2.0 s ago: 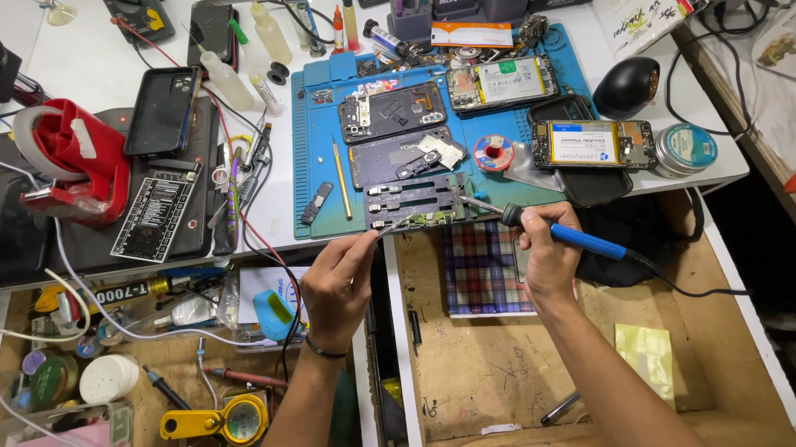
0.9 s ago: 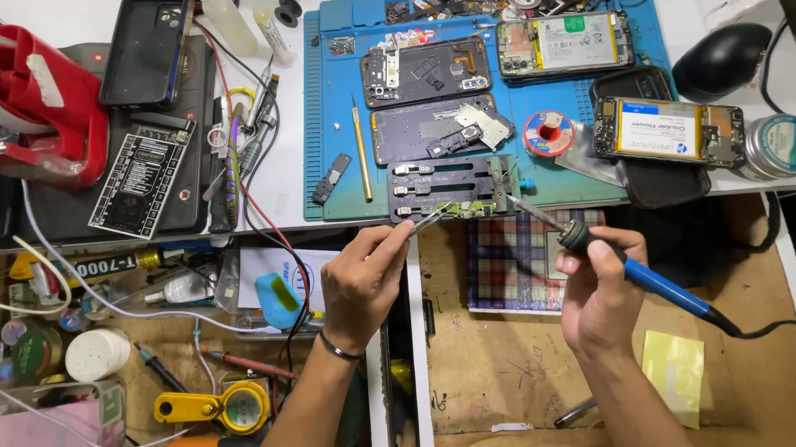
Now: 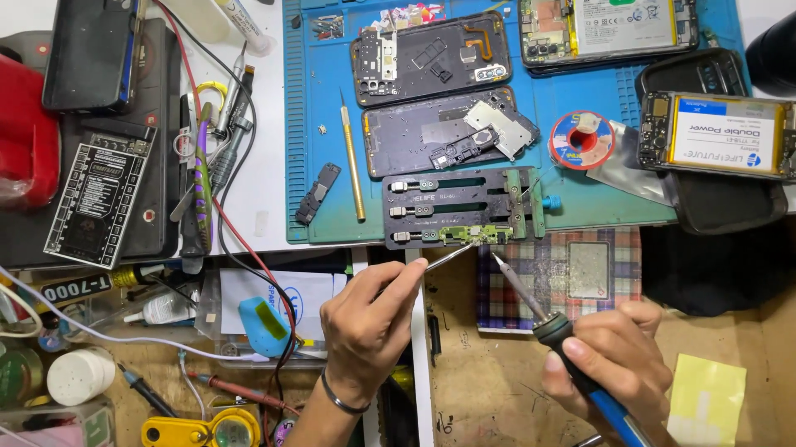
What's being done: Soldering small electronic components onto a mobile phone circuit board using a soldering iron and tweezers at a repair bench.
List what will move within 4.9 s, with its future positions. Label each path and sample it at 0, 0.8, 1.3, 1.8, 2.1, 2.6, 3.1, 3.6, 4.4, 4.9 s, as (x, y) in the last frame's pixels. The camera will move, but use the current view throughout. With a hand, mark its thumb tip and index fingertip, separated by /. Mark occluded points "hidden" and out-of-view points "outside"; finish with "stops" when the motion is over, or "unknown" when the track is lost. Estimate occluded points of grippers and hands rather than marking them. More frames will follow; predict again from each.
blue-handled soldering iron: (571, 358) (559, 349) (558, 346) stops
right hand: (550, 350)/(567, 345) (537, 338)/(549, 331) (536, 336)/(547, 328) (536, 335)/(547, 327) (535, 333)/(547, 327) (536, 335)/(548, 325) (537, 340)/(552, 329) (536, 333)/(550, 324) stops

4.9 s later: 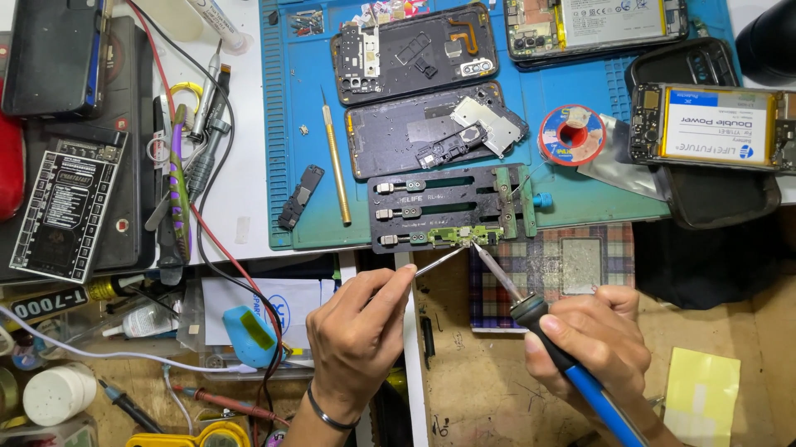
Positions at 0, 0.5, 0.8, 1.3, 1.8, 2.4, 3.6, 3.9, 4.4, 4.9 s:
blue-handled soldering iron: (551, 341) (558, 348) (603, 341) (640, 303) (631, 297) (640, 303) (635, 287) stops
metal tweezers: (430, 266) (429, 266) (429, 266) (429, 266) (429, 265) (430, 264) (466, 255) (467, 250) stops
left hand: (399, 284)/(411, 269) (399, 284)/(411, 269) (399, 284)/(411, 269) (401, 285)/(411, 270) (402, 285)/(410, 270) (402, 285)/(410, 270) (422, 264)/(452, 258) (435, 263)/(457, 259) stops
right hand: (529, 333)/(541, 322) (536, 341)/(551, 330) (571, 329)/(595, 316) (605, 276)/(615, 267) (596, 271)/(606, 262) (604, 280)/(616, 275) (615, 256)/(617, 276) stops

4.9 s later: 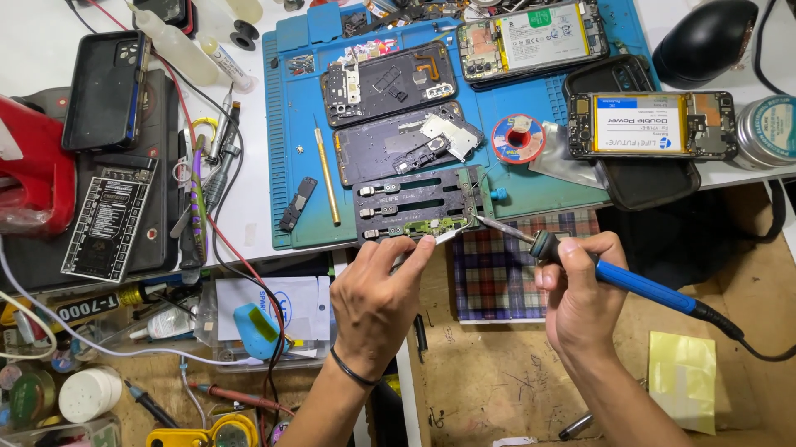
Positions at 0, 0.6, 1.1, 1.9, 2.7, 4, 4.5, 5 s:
blue-handled soldering iron: (588, 264) (589, 265) (589, 266) (591, 265) (603, 266) (543, 314) (531, 311) (528, 309)
metal tweezers: (442, 237) (440, 239) (443, 239) (444, 240) (400, 243) (396, 255) stops
left hand: (410, 254)/(430, 246) (410, 255)/(429, 248) (410, 255)/(432, 246) (410, 255)/(433, 246) (379, 269)/(384, 248) (376, 271)/(382, 258) stops
right hand: (564, 238)/(570, 251) (565, 241)/(570, 255) (564, 242)/(570, 255) (567, 239)/(571, 254) (579, 261)/(585, 247) (519, 304)/(536, 295) (506, 302)/(523, 293) (505, 300)/(520, 291)

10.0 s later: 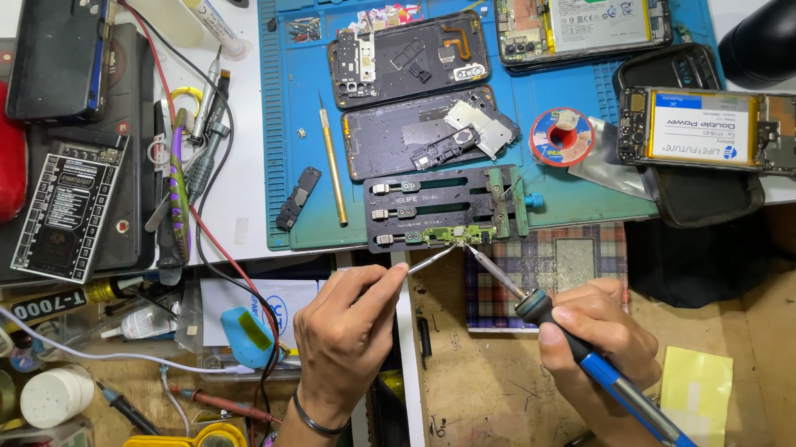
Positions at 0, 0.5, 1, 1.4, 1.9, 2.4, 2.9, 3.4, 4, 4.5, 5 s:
blue-handled soldering iron: (570, 341) (551, 354) (538, 361) (645, 312) (686, 335) (690, 334) (730, 317) (730, 313) (728, 311) (719, 305) (719, 304)
metal tweezers: (422, 263) (409, 260) (404, 259) (395, 250) (390, 255) (383, 252) (358, 267) (380, 206) (383, 196) (382, 199) (381, 214)
left hand: (395, 282)/(403, 269) (384, 279)/(390, 265) (379, 278)/(384, 263) (370, 281)/(371, 258) (368, 285)/(366, 263) (365, 283)/(361, 260) (386, 279)/(356, 250) (393, 254)/(354, 238) (393, 251)/(360, 218) (400, 260)/(361, 228) (428, 273)/(376, 226)
right hand: (543, 326)/(558, 320) (531, 344)/(547, 334) (517, 360)/(525, 343) (623, 304)/(624, 276) (671, 312)/(659, 299) (685, 313)/(669, 306) (729, 296)/(710, 281) (723, 292)/(717, 277) (721, 288)/(712, 273) (718, 278)/(707, 262) (715, 279)/(703, 263)

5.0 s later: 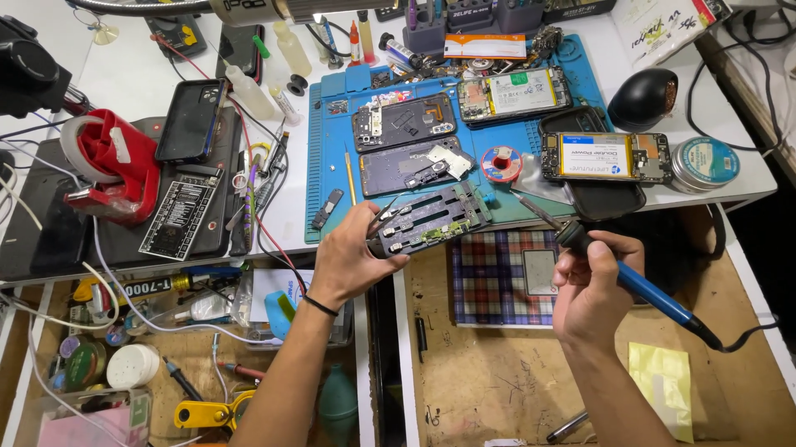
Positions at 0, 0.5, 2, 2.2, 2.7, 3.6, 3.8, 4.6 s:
blue-handled soldering iron: (606, 260) (609, 262) (584, 261) (580, 261) (585, 255) (588, 265) (586, 264) (529, 287)
metal tweezers: (382, 216) (391, 216) (414, 232) (421, 236) stops
black PCB holder with green circuit board: (430, 221) (440, 211) (437, 202) stops
left hand: (414, 256)/(379, 227) (423, 248)/(388, 232) (393, 256)/(397, 235) (398, 260)/(401, 238) (396, 259)/(397, 236) (393, 260)/(393, 234) (393, 260)/(394, 235) (403, 258)/(403, 239)
right hand: (597, 240)/(594, 234) (601, 238)/(597, 232) (571, 249)/(579, 244) (570, 251)/(577, 248) (579, 244)/(583, 252) (576, 260)/(580, 254) (574, 262)/(579, 254) (516, 286)/(533, 275)

